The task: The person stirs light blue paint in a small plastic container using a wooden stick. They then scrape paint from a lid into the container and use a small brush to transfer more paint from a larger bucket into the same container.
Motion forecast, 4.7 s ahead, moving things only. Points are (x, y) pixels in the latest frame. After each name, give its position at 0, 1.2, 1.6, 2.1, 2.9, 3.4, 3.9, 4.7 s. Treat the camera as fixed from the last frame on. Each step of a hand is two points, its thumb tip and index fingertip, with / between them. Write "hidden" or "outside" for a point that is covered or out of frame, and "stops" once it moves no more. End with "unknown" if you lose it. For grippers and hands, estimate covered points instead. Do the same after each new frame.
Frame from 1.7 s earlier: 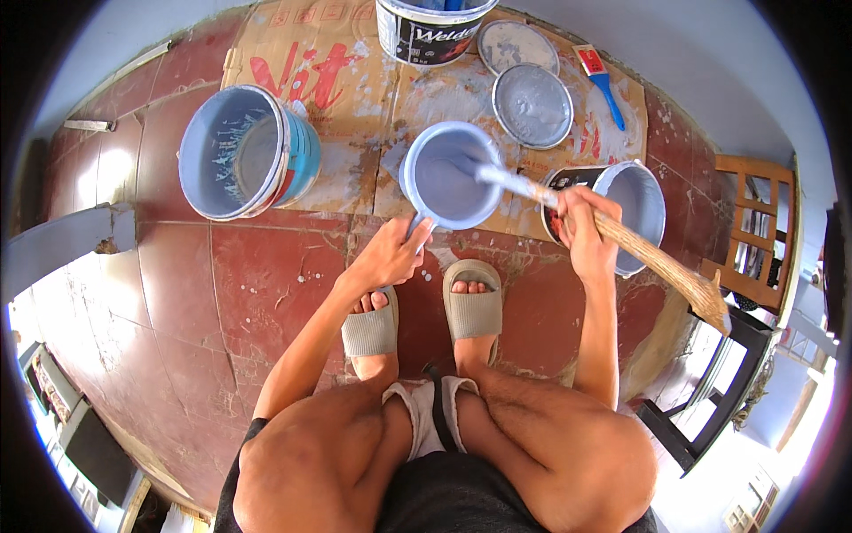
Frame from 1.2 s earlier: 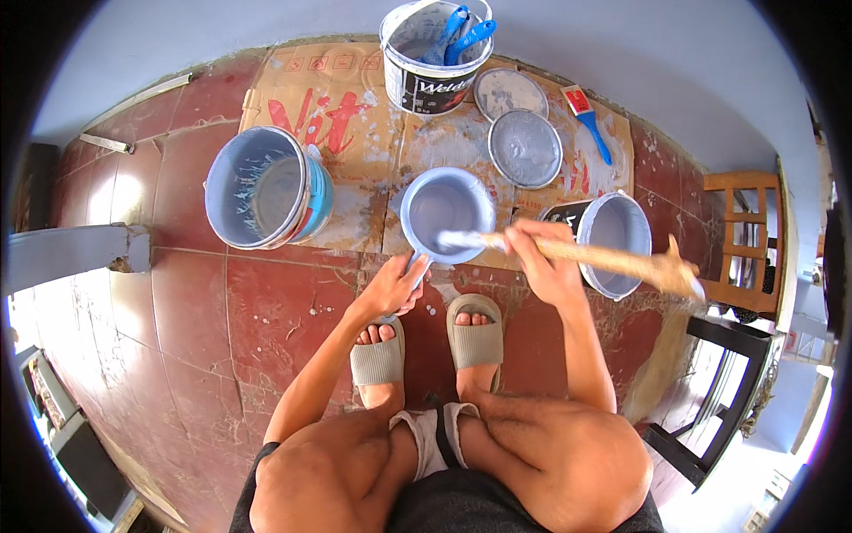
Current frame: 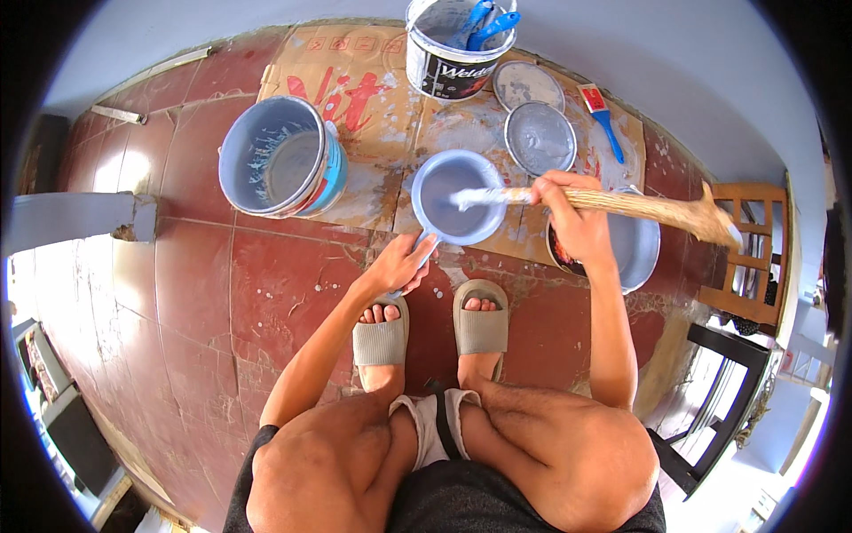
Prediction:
light blue plastic scoop with handle: (458, 197) (449, 181) (447, 182) (458, 188) (460, 185) (460, 187) (474, 195) (464, 201)
wooden stirring stick: (592, 201) (612, 230) (607, 231) (596, 259) (592, 251) (585, 234) (590, 248) (587, 267)
left hand: (434, 236)/(429, 260) (426, 236)/(413, 245) (425, 238)/(413, 244) (432, 244)/(415, 249) (436, 243)/(421, 249) (438, 246)/(421, 253) (450, 249)/(436, 254) (448, 251)/(434, 259)
right hand: (540, 185)/(539, 206) (688, 260)/(672, 273) (682, 256)/(664, 267) (582, 240)/(571, 256) (597, 246)/(581, 254) (619, 237)/(603, 248) (580, 230)/(564, 244) (567, 245)/(557, 259)

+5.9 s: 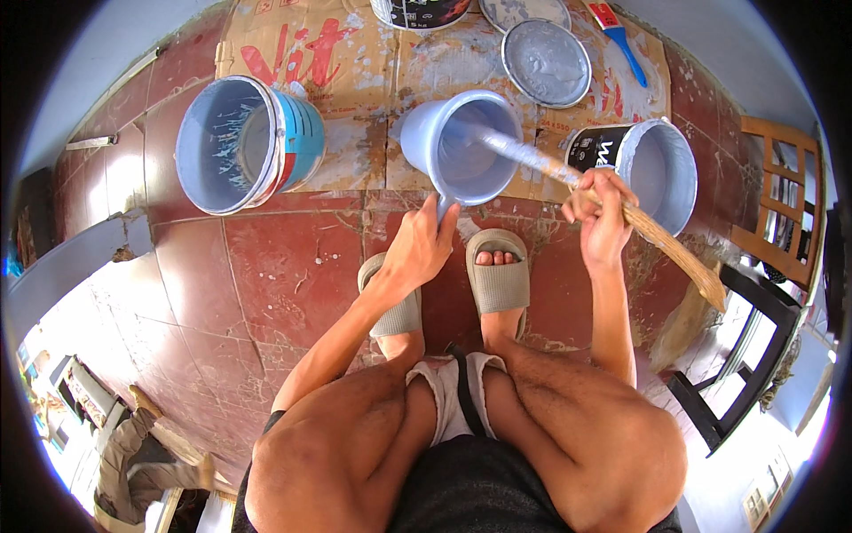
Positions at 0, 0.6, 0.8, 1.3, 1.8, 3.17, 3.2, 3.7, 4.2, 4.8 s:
wooden stirring stick: (607, 200) (617, 223) (608, 200) (620, 189) (620, 220) (619, 192) (623, 200) (615, 203) (627, 180) (609, 215)
left hand: (455, 211)/(441, 216) (452, 204)/(437, 217) (454, 204)/(440, 215) (450, 202)/(436, 212) (450, 206)/(434, 212) (444, 202)/(432, 210) (444, 203)/(432, 212) (446, 202)/(432, 212) (443, 195)/(427, 208) (447, 201)/(432, 209)
right hand: (597, 179)/(580, 191) (596, 190)/(581, 208) (596, 172)/(578, 190) (605, 168)/(588, 184) (594, 183)/(581, 200) (596, 154)/(580, 178) (594, 161)/(580, 186) (583, 170)/(574, 194) (588, 149)/(578, 172) (583, 181)/(573, 203)

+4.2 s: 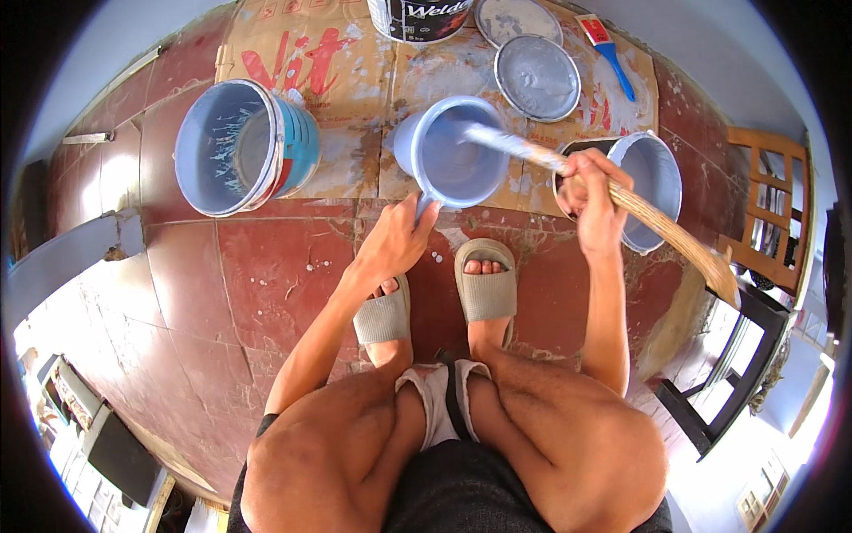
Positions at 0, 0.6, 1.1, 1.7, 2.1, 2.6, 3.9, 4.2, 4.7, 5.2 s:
wooden stirring stick: (612, 192) (595, 226) (606, 201) (608, 229) (604, 213) (613, 183) (599, 201) (590, 214) (601, 209) (593, 221)
right hand: (576, 163)/(565, 185) (570, 194)/(560, 214) (588, 182)/(573, 197) (576, 205)/(567, 226) (580, 182)/(566, 202) (593, 162)/(578, 181) (585, 178)/(569, 196) (564, 180)/(550, 200) (584, 182)/(569, 199) (579, 192)/(565, 212)

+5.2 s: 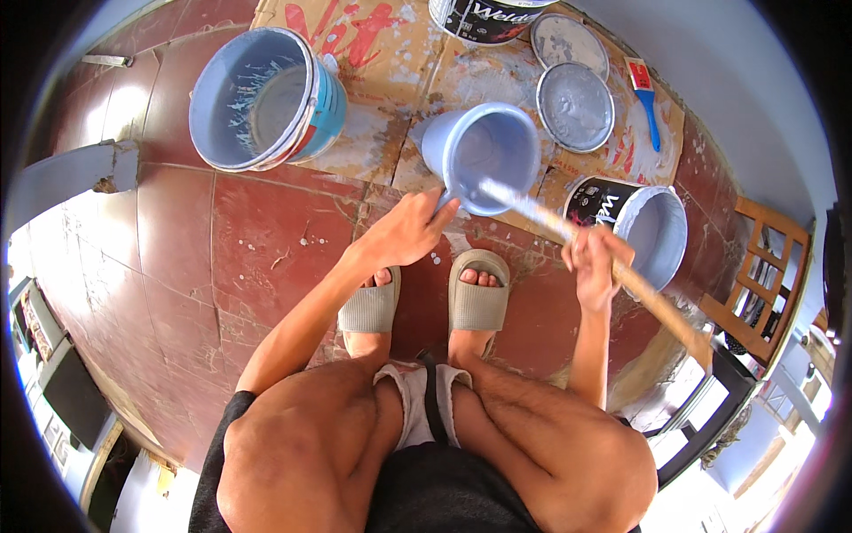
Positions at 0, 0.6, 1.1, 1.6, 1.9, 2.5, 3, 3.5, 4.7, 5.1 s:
light blue plastic scoop with handle: (486, 157) (482, 155) (487, 160) (474, 145) (467, 151) stops
wooden stirring stick: (604, 259) (619, 247) (614, 247) (630, 241) (672, 226) (556, 106) (603, 39) outside (269, 28) (212, 29)
round lid coated in wet blue paint: (575, 107) (575, 107) (575, 107) (575, 107) (575, 107) (575, 107) (575, 107) (570, 107) (557, 112) (546, 102)
left hand: (452, 205)/(438, 210) (452, 201)/(436, 209) (453, 207)/(438, 213) (442, 186)/(435, 217) (428, 172)/(403, 175) unknown
right hand: (598, 228)/(579, 244) (603, 216)/(589, 235) (596, 217)/(579, 232) (666, 238)/(646, 256) (698, 208)/(669, 227) (532, 39)/(529, 35) (615, 56)/(605, 39) (586, 80)/(572, 56) (602, 166)/(617, 158) (593, 151)/(608, 139)

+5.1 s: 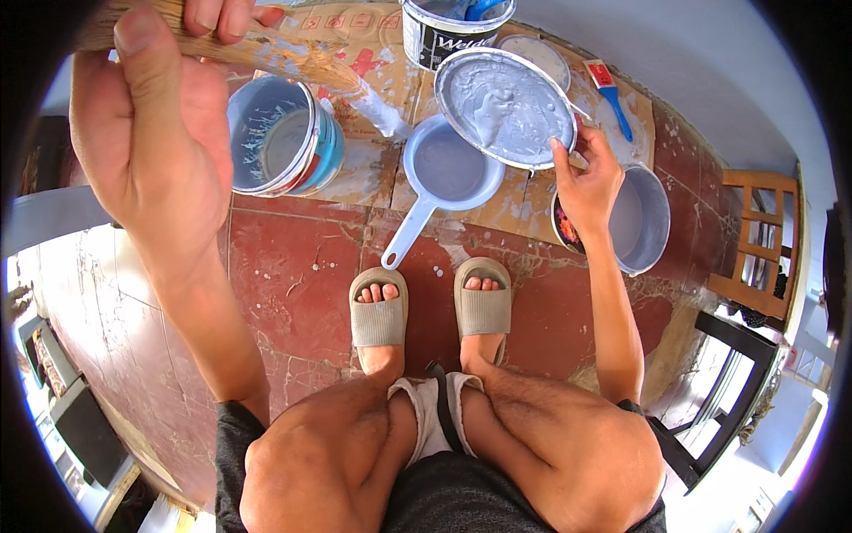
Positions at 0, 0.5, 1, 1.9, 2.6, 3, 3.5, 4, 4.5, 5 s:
wooden stirring stick: (273, 51) (337, 20) (348, 24) (364, 51) (333, 39) (328, 40) (322, 29) (340, 35) (317, 59) (323, 66)
round lid coated in wet blue paint: (506, 108) (502, 116) (493, 120) (491, 114) (489, 119) (494, 118) (489, 119) (489, 116) (489, 108) (498, 110)
right hand: (555, 142)/(566, 129) (552, 146)/(563, 133) (542, 146)/(553, 133) (544, 144)/(555, 131) (538, 149)/(550, 138) (540, 151)/(553, 139) (537, 150)/(549, 136) (537, 147)/(549, 133) (544, 141)/(557, 127) (546, 145)/(560, 133)

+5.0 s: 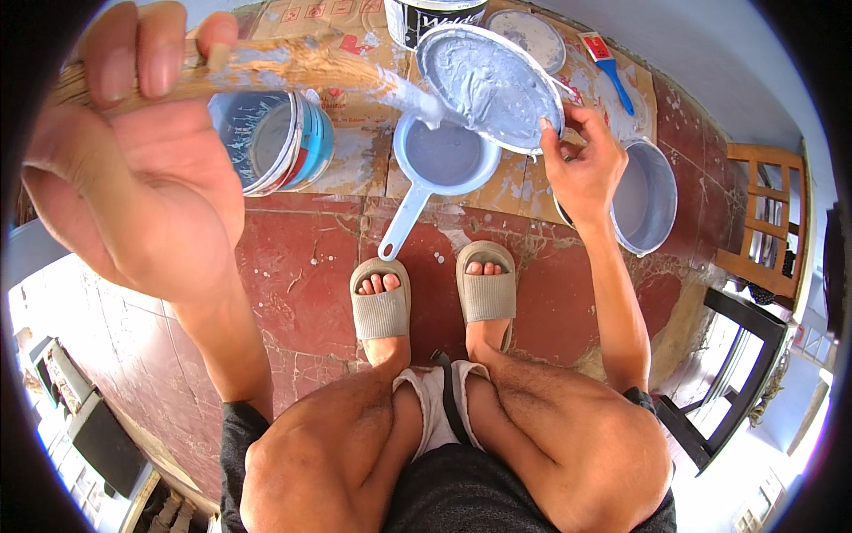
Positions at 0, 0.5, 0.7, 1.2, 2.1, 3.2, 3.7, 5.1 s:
wooden stirring stick: (273, 64) (262, 82) (266, 91) (269, 95) (268, 102) (272, 98) (271, 109) (321, 84)
round lid coated in wet blue paint: (490, 88) (487, 97) (496, 93) (510, 90) (521, 95) (529, 109) (528, 93) (533, 42)
right hand: (543, 123)/(557, 110) (539, 133)/(555, 123) (545, 131)/(561, 122) (553, 126)/(569, 117) (563, 127)/(575, 120) (570, 137)/(581, 129) (569, 133)/(585, 124) (568, 43)/(571, 41)

